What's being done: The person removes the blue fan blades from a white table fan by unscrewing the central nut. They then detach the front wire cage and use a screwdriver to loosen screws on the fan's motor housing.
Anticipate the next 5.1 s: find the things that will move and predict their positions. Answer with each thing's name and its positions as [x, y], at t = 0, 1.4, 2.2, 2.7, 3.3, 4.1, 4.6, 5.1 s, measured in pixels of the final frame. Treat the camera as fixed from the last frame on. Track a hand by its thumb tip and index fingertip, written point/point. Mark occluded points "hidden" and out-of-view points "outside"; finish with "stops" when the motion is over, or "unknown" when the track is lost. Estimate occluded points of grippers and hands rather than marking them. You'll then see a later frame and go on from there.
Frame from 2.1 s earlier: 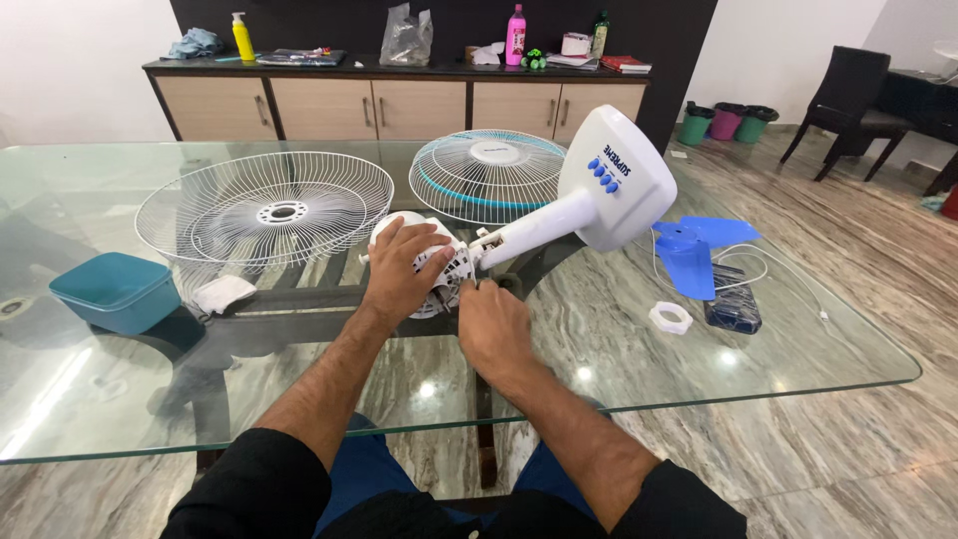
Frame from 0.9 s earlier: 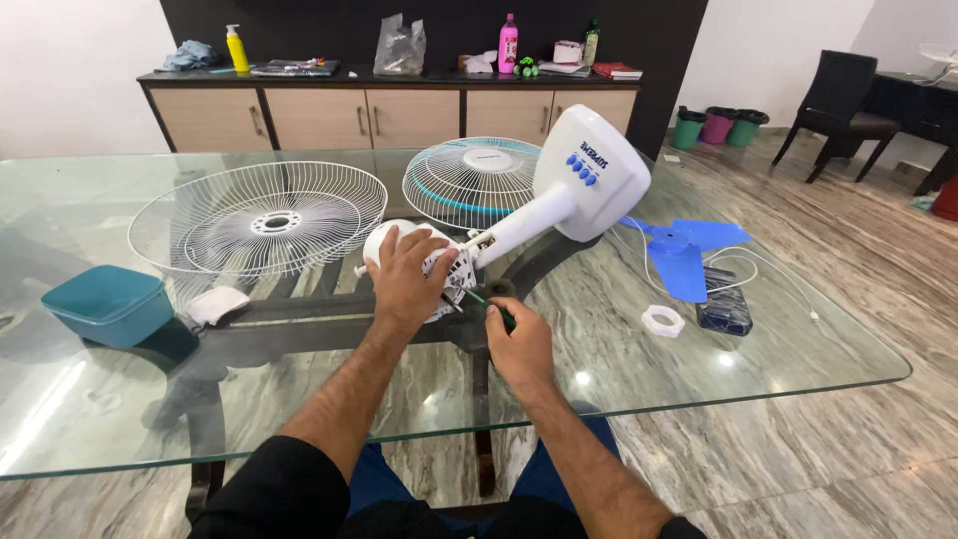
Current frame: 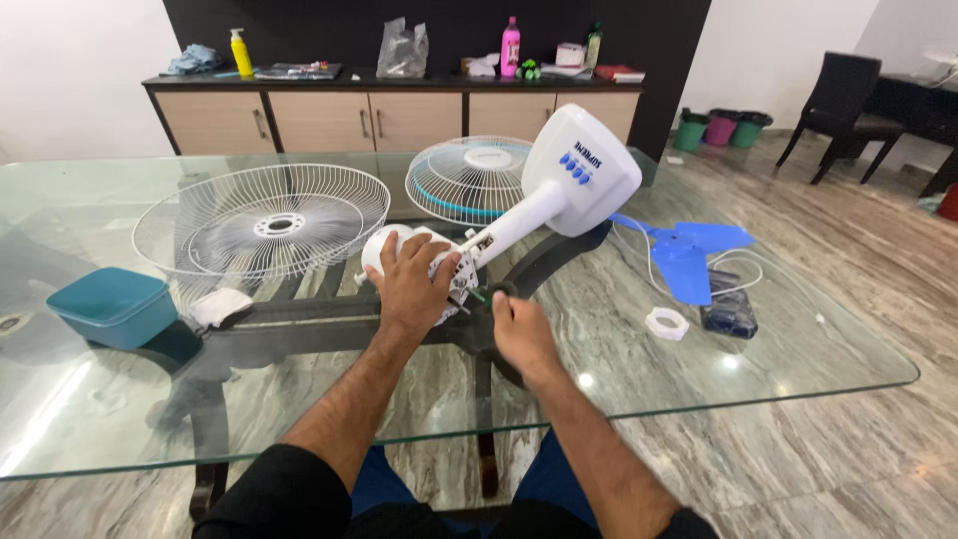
right hand: [495, 293]/[495, 314] [480, 301]/[487, 302] [479, 301]/[480, 295] [478, 299]/[480, 297] [481, 306]/[480, 305] [497, 293]/[497, 287] [495, 296]/[491, 287] [492, 295]/[488, 287]

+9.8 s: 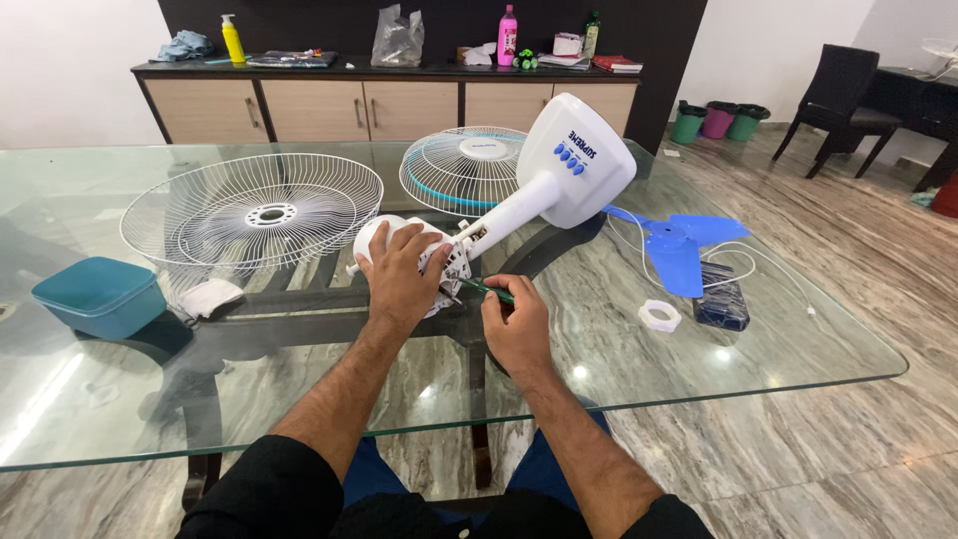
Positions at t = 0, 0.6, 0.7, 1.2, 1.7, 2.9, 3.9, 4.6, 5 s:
right hand: [488, 295]/[486, 286] [484, 295]/[478, 287] [485, 292]/[480, 281] [487, 295]/[482, 284] [487, 292]/[482, 283] [478, 299]/[476, 288] stops

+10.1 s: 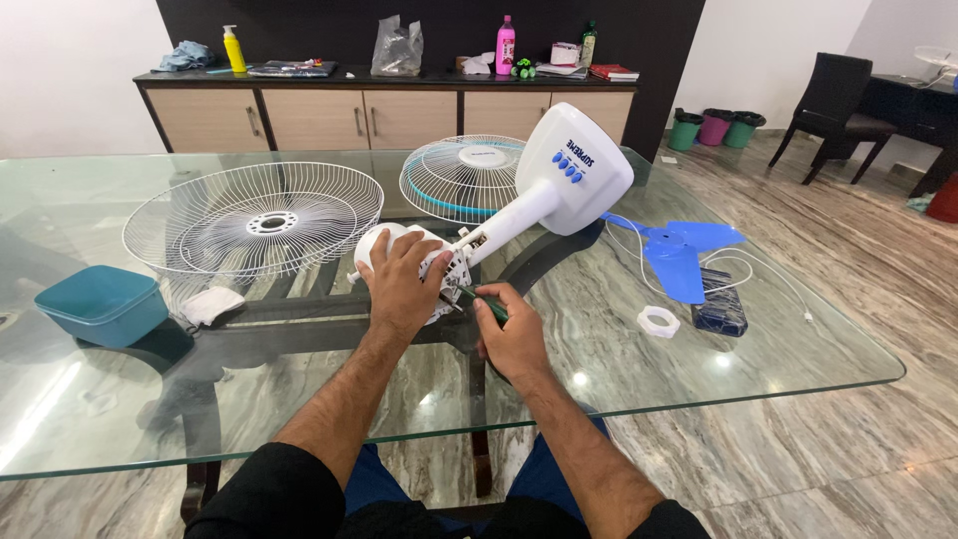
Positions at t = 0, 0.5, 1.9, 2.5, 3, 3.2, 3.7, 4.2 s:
green-handled screwdriver: [485, 302] [487, 303] [488, 303] [486, 305] [503, 293] [478, 280] [475, 271] [477, 269]
right hand: [477, 306]/[474, 299] [480, 304]/[479, 296] [480, 307]/[477, 299] [476, 307]/[471, 299] [485, 302]/[492, 313] [460, 288]/[469, 310] [453, 277]/[455, 291] [452, 278]/[457, 289]

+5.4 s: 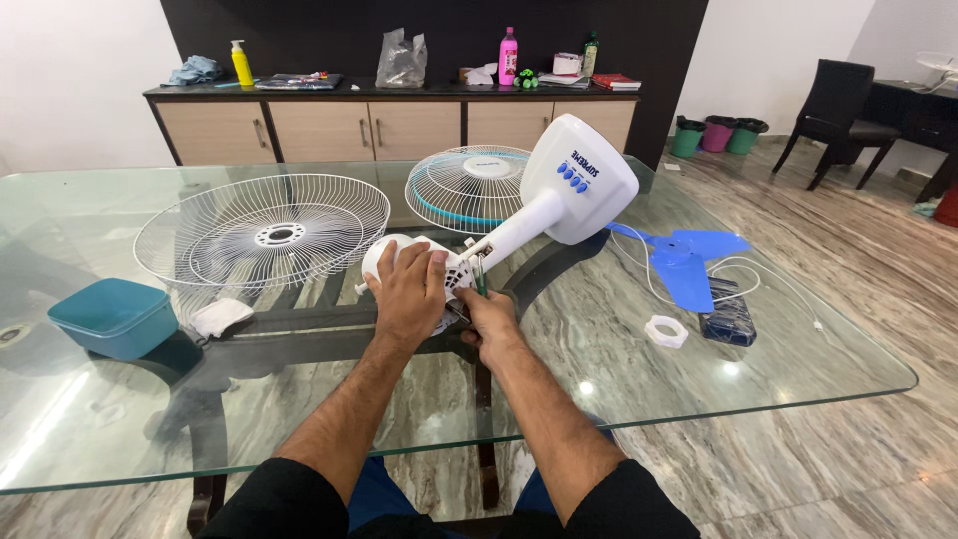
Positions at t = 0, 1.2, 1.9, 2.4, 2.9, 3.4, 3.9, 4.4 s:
green-handled screwdriver: [481, 279] [477, 280] [503, 307] [429, 383] [529, 300] [565, 279] [515, 286] [485, 308]
right hand: [458, 288]/[460, 298] [457, 285]/[457, 299] [484, 306]/[495, 329] [419, 399]/[440, 382] [528, 311]/[538, 309] [553, 279]/[559, 283] [506, 290]/[507, 275] [479, 314]/[485, 306]

